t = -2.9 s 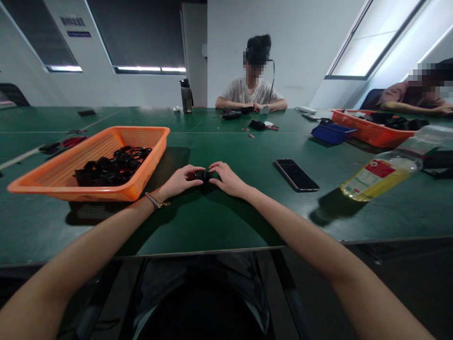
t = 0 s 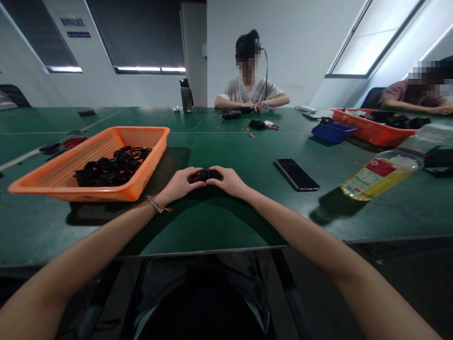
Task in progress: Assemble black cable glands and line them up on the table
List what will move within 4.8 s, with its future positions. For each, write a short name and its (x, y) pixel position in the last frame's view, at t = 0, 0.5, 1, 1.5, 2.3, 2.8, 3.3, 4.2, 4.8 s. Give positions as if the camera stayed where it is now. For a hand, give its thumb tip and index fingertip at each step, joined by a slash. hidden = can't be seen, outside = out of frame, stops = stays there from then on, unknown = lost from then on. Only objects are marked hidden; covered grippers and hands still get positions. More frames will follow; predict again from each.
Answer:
left hand: (206, 184)/(205, 175) (205, 182)/(204, 174) (202, 174)/(202, 179) (204, 171)/(203, 179) (205, 179)/(205, 173) (201, 169)/(204, 168) (199, 161)/(203, 170) stops
right hand: (206, 182)/(205, 174) (204, 180)/(204, 171) (206, 182)/(202, 170) (206, 176)/(204, 165) (206, 174)/(205, 172) (204, 173)/(204, 166) (209, 158)/(205, 166) (212, 162)/(209, 170) (213, 161)/(209, 170)

